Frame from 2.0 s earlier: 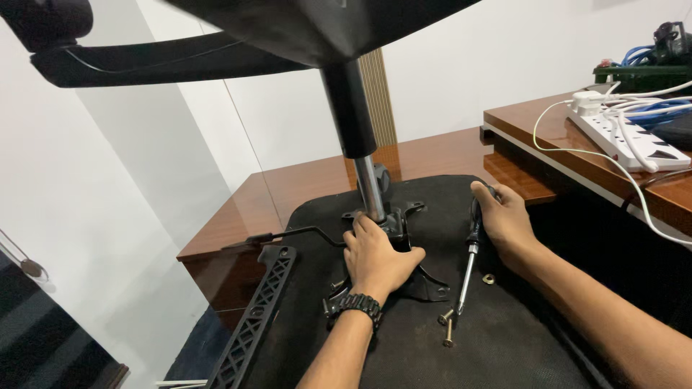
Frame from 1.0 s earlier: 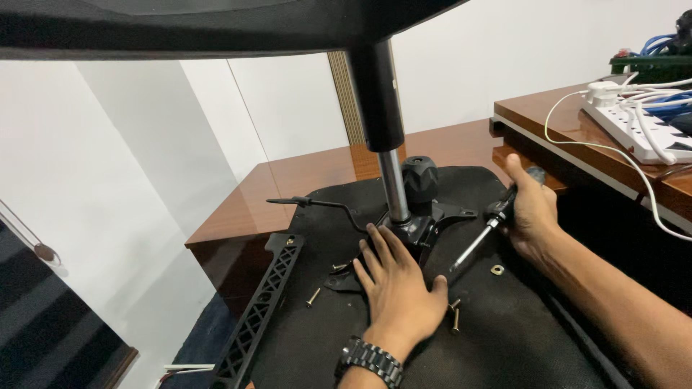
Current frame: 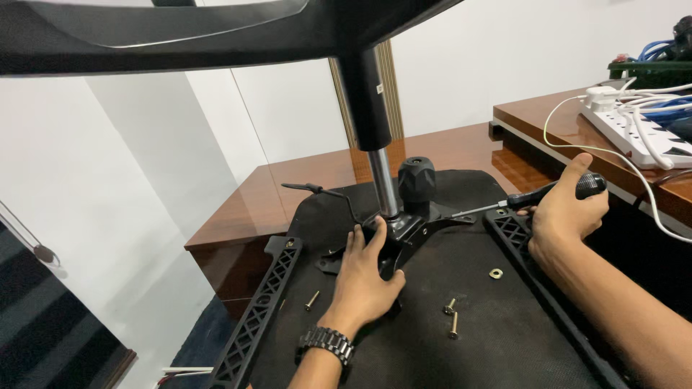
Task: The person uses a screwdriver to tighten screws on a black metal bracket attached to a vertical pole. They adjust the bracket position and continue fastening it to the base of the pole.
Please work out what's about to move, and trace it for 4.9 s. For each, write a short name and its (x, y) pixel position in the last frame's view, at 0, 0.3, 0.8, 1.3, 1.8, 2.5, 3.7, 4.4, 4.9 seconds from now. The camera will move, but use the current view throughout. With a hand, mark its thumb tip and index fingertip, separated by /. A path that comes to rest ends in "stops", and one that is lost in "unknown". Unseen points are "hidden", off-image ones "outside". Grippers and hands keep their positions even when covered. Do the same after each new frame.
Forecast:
black-handled screwdriver: (521, 201) (520, 202) (487, 257) (484, 261) (485, 260) (485, 260) (491, 285) (509, 292) (504, 294)
left hand: (402, 273)/(377, 215) (380, 268)/(367, 213) (396, 254)/(363, 219) (324, 231)/(324, 232) (334, 232)/(332, 231) (328, 251)/(332, 248) (380, 257)/(360, 226) (372, 271)/(366, 237) (363, 261)/(365, 234)
right hand: (585, 151)/(568, 181) (584, 152)/(562, 186) (469, 189)/(476, 199) (469, 190)/(473, 201) (483, 192)/(487, 202) (481, 192)/(487, 202) (434, 250)/(429, 226) (452, 253)/(455, 242) (442, 254)/(446, 245)

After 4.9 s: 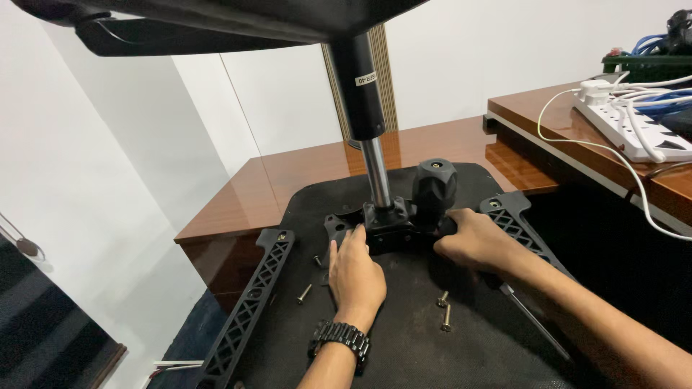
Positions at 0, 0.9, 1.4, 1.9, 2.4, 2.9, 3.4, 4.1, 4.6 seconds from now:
black-handled screwdriver: (502, 286) (505, 185) (461, 177) (472, 264) (440, 284) (428, 283) (421, 302) stops
left hand: (361, 253)/(362, 226) (407, 243)/(407, 227) (401, 241)/(393, 227) (428, 251)/(426, 279) (436, 274)/(423, 263) (427, 278)/(431, 269) (419, 291)/(421, 279) stops
right hand: (441, 247)/(444, 237) (540, 129)/(552, 129) (443, 172)/(463, 156) (461, 265)/(476, 257) (450, 314)/(437, 266) (426, 355)/(422, 278) (422, 387)/(421, 296) (417, 379)/(423, 303) (422, 365)/(419, 299)

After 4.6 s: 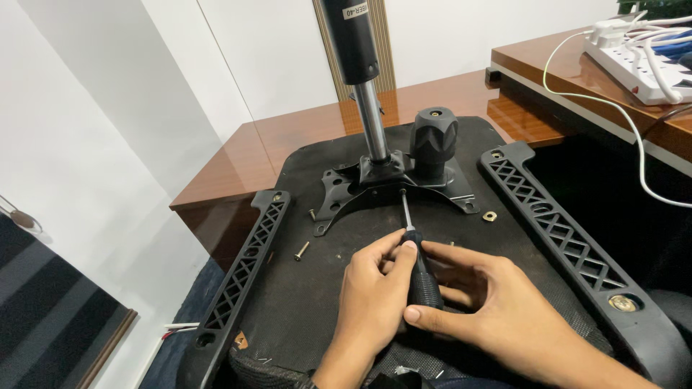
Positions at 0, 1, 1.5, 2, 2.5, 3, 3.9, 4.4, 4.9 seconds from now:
left hand: (410, 245)/(410, 236) (418, 243)/(433, 258) (415, 244)/(437, 254) (413, 245)/(432, 250) (414, 244)/(437, 255) (412, 244)/(432, 250) (413, 238)/(435, 256) (410, 239)/(432, 250) (407, 240)/(428, 243)
right hand: (412, 316)/(411, 253) (422, 327)/(421, 289) (423, 323)/(432, 290) (425, 314)/(437, 279) (425, 306)/(442, 270) (433, 303)/(463, 296) (429, 320)/(432, 286) (421, 332)/(417, 295) (421, 322)/(431, 288)

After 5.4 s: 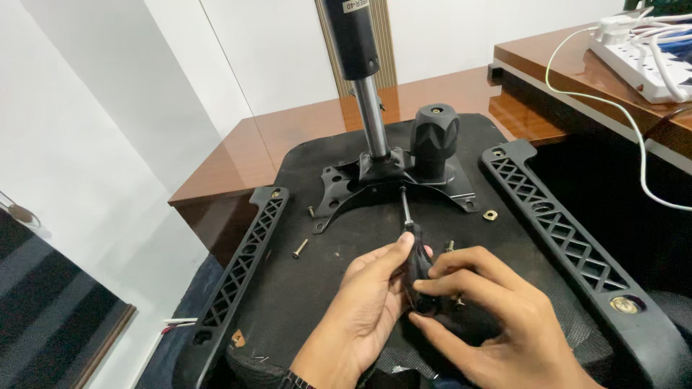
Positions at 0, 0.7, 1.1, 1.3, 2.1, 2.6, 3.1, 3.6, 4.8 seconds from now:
right hand: (424, 327)/(432, 297) (426, 313)/(451, 288) (426, 321)/(432, 283) (422, 316)/(445, 280) (424, 326)/(423, 289) (424, 323)/(425, 285) (425, 319)/(429, 280) (422, 317)/(430, 272) (412, 324)/(422, 279)

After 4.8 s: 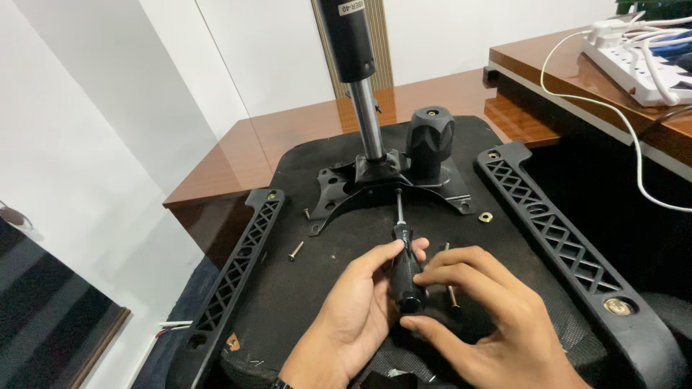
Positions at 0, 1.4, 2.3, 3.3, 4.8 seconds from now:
left hand: (394, 240)/(424, 244) (400, 245)/(423, 254) (404, 242)/(426, 257) (400, 241)/(409, 248) (381, 238)/(406, 246)
right hand: (408, 327)/(418, 282) (619, 133)/(638, 119) (607, 104)/(630, 84) (398, 335)/(400, 282) (404, 320)/(393, 270)

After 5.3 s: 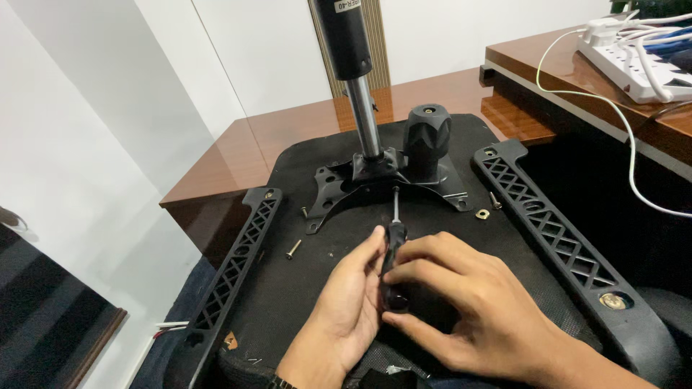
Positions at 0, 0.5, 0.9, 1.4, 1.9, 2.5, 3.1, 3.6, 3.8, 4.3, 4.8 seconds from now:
left hand: (380, 231)/(405, 244) (385, 238)/(406, 244) (388, 237)/(404, 243) (397, 238)/(414, 247) (385, 235)/(409, 243) (388, 241)/(409, 248) (387, 240)/(407, 243) (391, 242)/(409, 245) (389, 237)/(410, 245) (387, 233)/(408, 242) (395, 237)/(410, 242)
right hand: (396, 323)/(393, 279) (396, 320)/(388, 272) (402, 318)/(393, 266) (402, 300)/(421, 261) (394, 311)/(400, 265) (396, 313)/(408, 264) (392, 318)/(403, 261) (395, 309)/(414, 260) (404, 319)/(393, 273) (397, 323)/(388, 262) (401, 312)/(415, 258)

